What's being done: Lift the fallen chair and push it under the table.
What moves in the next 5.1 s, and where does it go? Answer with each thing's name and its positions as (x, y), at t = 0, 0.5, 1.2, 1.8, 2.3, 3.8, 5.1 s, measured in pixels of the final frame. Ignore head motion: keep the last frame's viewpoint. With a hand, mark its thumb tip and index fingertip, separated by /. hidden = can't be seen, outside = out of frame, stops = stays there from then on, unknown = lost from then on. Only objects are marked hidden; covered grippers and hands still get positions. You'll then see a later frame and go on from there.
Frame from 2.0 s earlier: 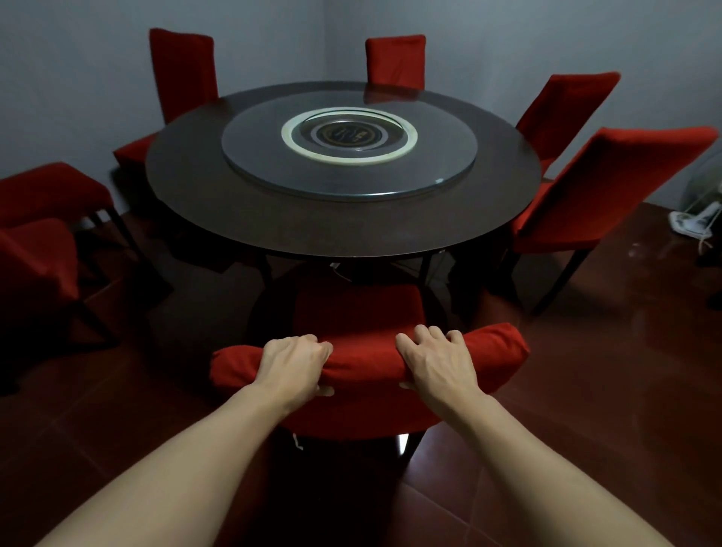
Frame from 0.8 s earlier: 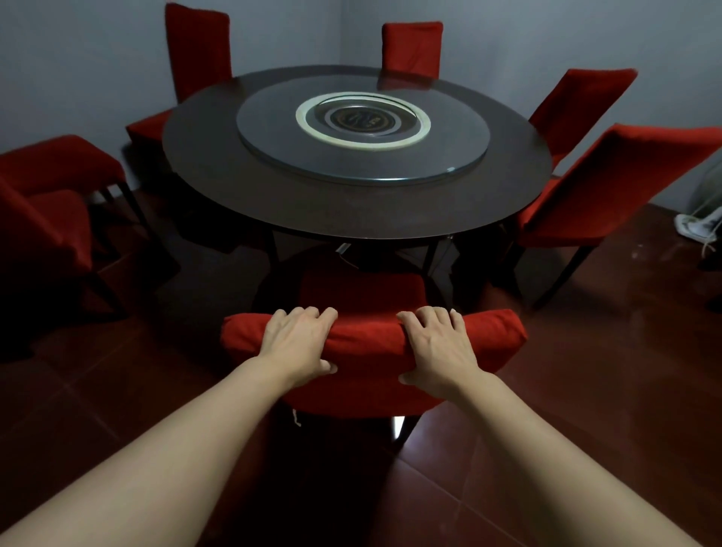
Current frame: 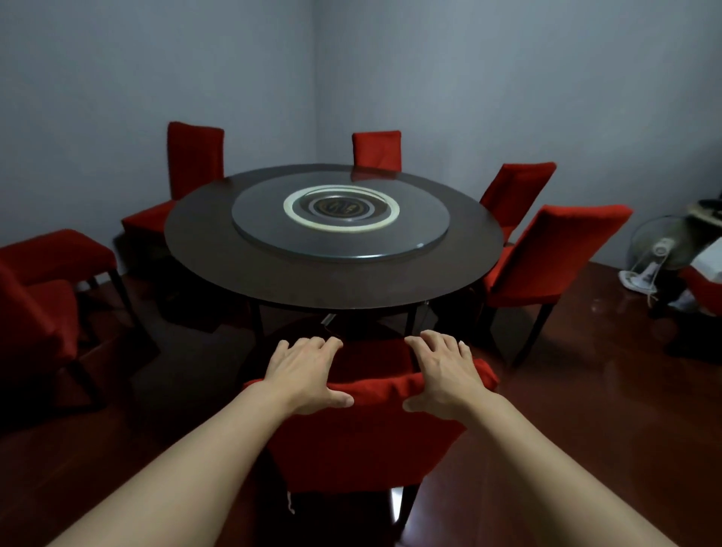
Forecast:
red covered dining chair: (549, 259) (549, 259) (549, 259) (549, 259) (549, 259) (550, 244) (592, 267)
left hand: (357, 394)/(344, 335) (382, 375)/(371, 321) (589, 361)/(561, 316) (636, 292)/(614, 264) (655, 245)/(637, 225) (570, 219)/(566, 213) (648, 251)/(640, 248)
right hand: (400, 400)/(405, 330) (418, 392)/(430, 322) (616, 367)/(621, 313) (666, 304)/(671, 271) (679, 256)/(682, 231) (592, 221)/(582, 209) (660, 244)/(649, 237)

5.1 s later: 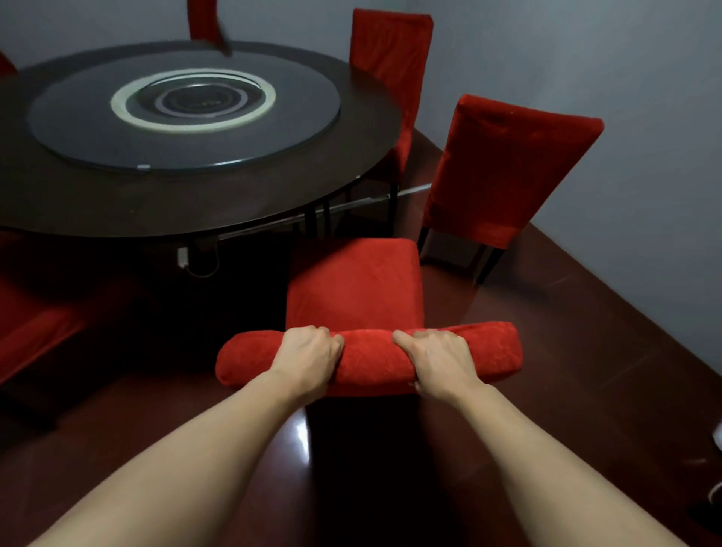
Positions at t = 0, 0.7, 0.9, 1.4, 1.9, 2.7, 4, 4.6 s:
red covered dining chair: (363, 333) (357, 347) (350, 355) (310, 392) (248, 400) (227, 386) (196, 353) (188, 366)
left hand: (323, 356)/(332, 342) (298, 390)/(308, 372) (279, 407)/(292, 384) (177, 473)/(197, 451) (70, 527)/(99, 496) (85, 475)/(99, 453) (60, 388)/(59, 339) (26, 426)/(34, 375)
right hand: (408, 367)/(396, 335) (391, 404)/(376, 369) (369, 424)/(357, 390) (283, 517)/(266, 479) (209, 529)/(192, 487) (226, 438)/(207, 407) (159, 365)/(148, 324) (139, 406)/(124, 361)

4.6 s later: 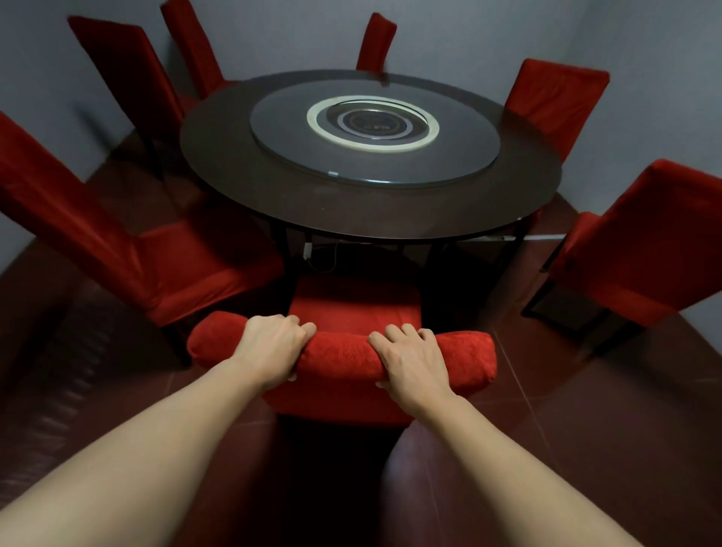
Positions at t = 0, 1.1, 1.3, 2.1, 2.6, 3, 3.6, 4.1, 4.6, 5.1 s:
red covered dining chair: (637, 248) (637, 248) (637, 248) (637, 248) (637, 248) (637, 248) (637, 248) (654, 241) (648, 246) (651, 258)
left hand: (295, 367)/(304, 329) (302, 381)/(305, 331) (333, 387)/(324, 325) (542, 333)/(524, 285) outside outside outside (700, 200)/(711, 176) (689, 197)/(687, 190) (718, 223)/(715, 218)
right hand: (373, 379)/(369, 338) (375, 396)/(371, 332) (378, 398)/(379, 321) (600, 369)/(611, 306) outside outside outside outside outside outside

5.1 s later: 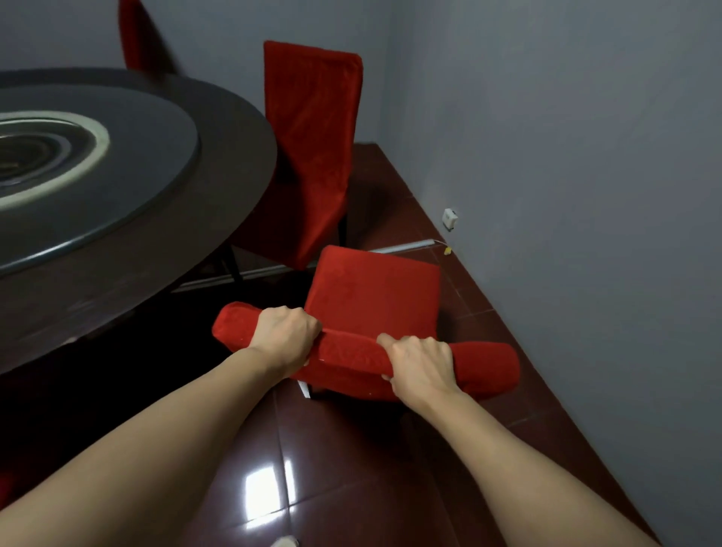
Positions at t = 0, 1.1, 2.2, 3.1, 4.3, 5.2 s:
red covered dining chair: (363, 333) (381, 386) (424, 415) (405, 401) (380, 395) (336, 410)
left hand: (302, 348)/(308, 332) (397, 482)/(384, 457) (579, 513)/(549, 484) (555, 451)/(521, 443) (509, 431)/(473, 425) (437, 459)/(395, 444)
right hand: (381, 359)/(377, 334) (481, 452)/(466, 421) (599, 427)/(584, 413) (562, 394)/(548, 365) (520, 373)/(508, 346) (463, 397)/(451, 366)

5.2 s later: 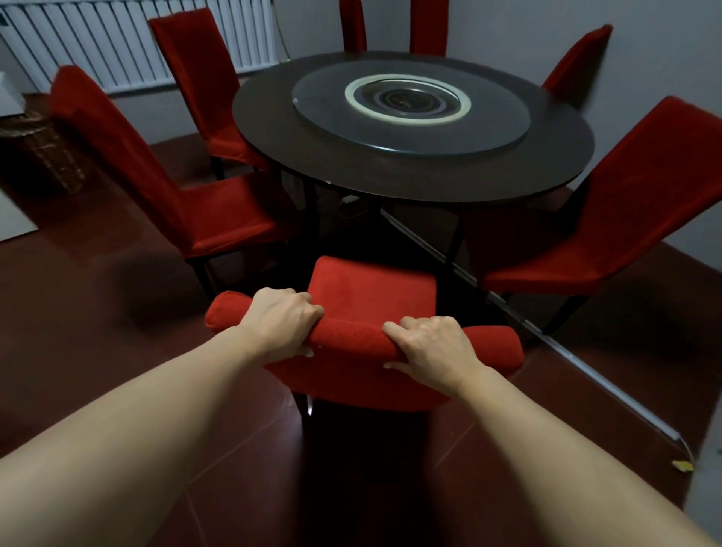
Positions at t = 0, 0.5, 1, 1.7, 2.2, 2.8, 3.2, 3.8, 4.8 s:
red covered dining chair: (361, 341) (356, 343) (355, 316) (356, 309) (461, 271) stops
left hand: (321, 348)/(319, 314) (307, 351)/(306, 318) (305, 306)/(307, 278) (302, 298)/(301, 264) (321, 302)/(322, 260) (492, 293)/(486, 251) (687, 319)/(675, 271) outside outside
right hand: (386, 374)/(397, 338) (373, 375)/(382, 341) (366, 332)/(376, 300) (358, 309)/(368, 277) (380, 320)/(381, 260) (546, 336)/(558, 265) outside outside outside

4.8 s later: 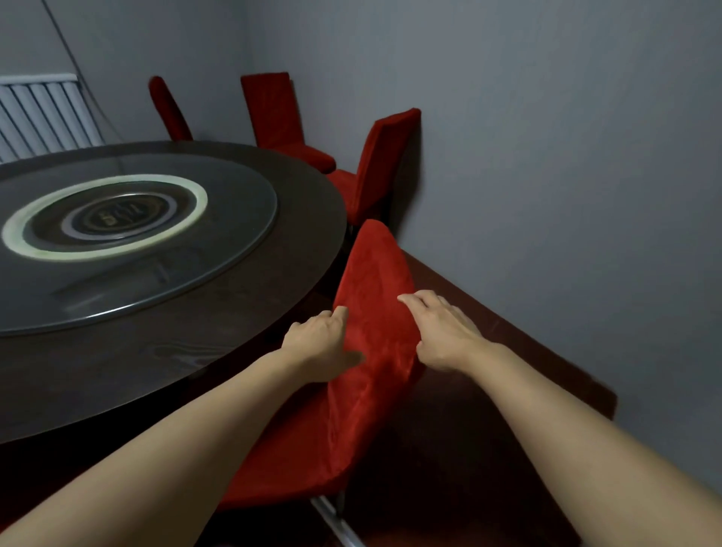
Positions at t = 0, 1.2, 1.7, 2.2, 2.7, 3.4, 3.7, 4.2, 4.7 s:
red covered dining chair: (361, 378) (341, 349) (322, 362) (336, 370) (348, 377) (333, 365) (333, 369) (335, 372) (333, 397)
left hand: (366, 351)/(347, 314) (417, 308)/(385, 294) (403, 310)/(378, 291) (435, 316)/(414, 305) (447, 328)/(426, 322) (424, 326)/(402, 318) (420, 322)/(398, 316) (420, 326)/(396, 315) (421, 369)/(392, 349)
right hand: (423, 340)/(399, 289) (403, 292)/(372, 274) (400, 291)/(374, 280) (429, 295)/(415, 282) (450, 311)/(437, 292) (421, 304)/(408, 284) (420, 306)/(410, 284) (421, 298)/(400, 285) (432, 336)/(407, 317)

